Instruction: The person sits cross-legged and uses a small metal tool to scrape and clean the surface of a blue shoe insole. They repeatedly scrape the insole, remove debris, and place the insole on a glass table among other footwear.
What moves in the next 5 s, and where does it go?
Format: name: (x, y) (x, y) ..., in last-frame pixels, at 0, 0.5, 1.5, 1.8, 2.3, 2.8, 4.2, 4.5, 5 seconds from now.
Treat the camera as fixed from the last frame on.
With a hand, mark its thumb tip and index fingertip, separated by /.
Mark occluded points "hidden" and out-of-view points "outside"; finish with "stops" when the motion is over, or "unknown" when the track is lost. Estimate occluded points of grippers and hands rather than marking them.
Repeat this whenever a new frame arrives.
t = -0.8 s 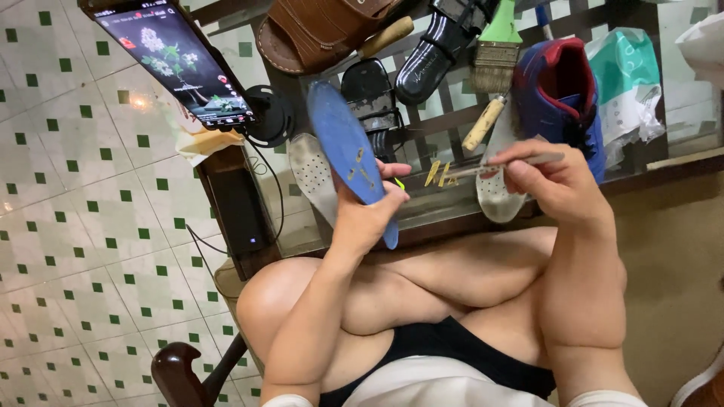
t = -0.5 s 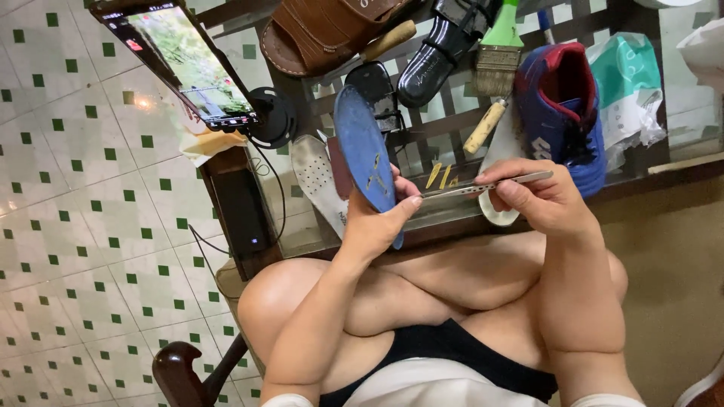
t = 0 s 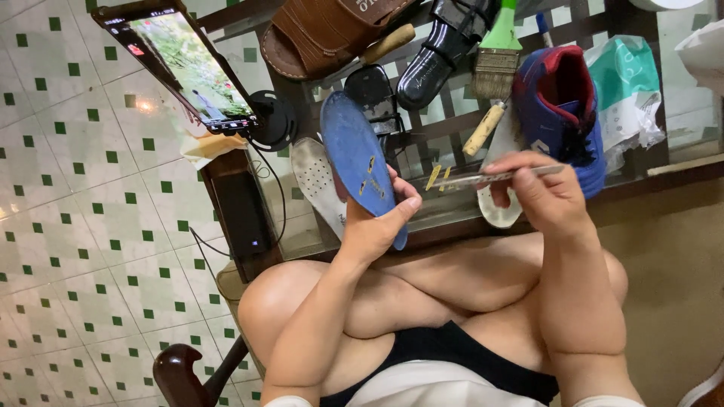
blue shoe insole: (360, 162) (353, 168) (349, 198) (357, 202) (355, 218) (360, 220) (384, 233) (344, 189) (380, 208)
thin metal scraping tool: (500, 176) (498, 192) (437, 251) (437, 253) (440, 245) (471, 230) (477, 233) (479, 220) (458, 228)
left hand: (414, 199)/(393, 173) (408, 209)/(394, 180) (414, 209)/(400, 193) (413, 208)/(404, 196) (412, 215)/(404, 209) (421, 202)/(405, 201) (410, 200)/(413, 203) (407, 214)/(394, 192) (406, 224)/(426, 200)
right hand: (521, 174)/(492, 172) (491, 188)/(462, 182) (431, 247)/(411, 196) (430, 251)/(408, 201) (431, 245)/(412, 194) (472, 219)/(423, 184) (471, 236)/(422, 196) (448, 213)/(437, 192) (433, 203)/(426, 202)

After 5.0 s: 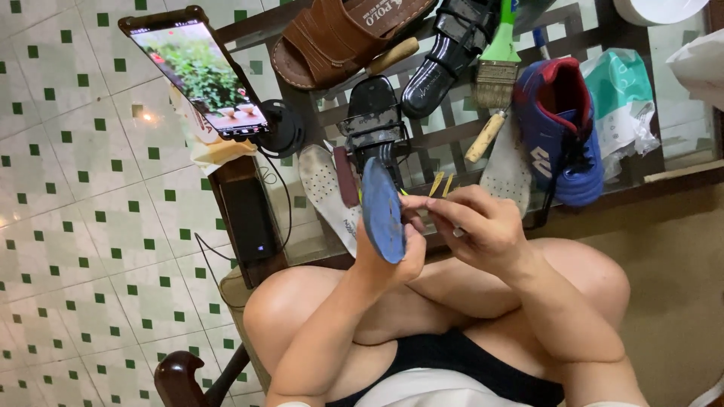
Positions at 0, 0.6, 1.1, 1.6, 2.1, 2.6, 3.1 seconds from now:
blue shoe insole: (382, 211) (353, 192) (352, 188) (366, 188) (359, 183) (355, 186) (376, 210)
thin metal scraping tool: (459, 231) (483, 205) (477, 205) (477, 209) (472, 216) (476, 214) (476, 227)
left hand: (408, 227)/(428, 204) (405, 217)/(396, 194) (406, 207)/(389, 188) (427, 213)/(415, 195) (425, 209)/(399, 186) (415, 207)/(395, 187) (423, 207)/(410, 200)
right hand: (435, 206)/(428, 205) (459, 196)/(457, 196) (448, 206)/(451, 204) (460, 199)/(446, 201) (454, 209)/(433, 205) (463, 195)/(433, 182) (463, 211)/(425, 189)

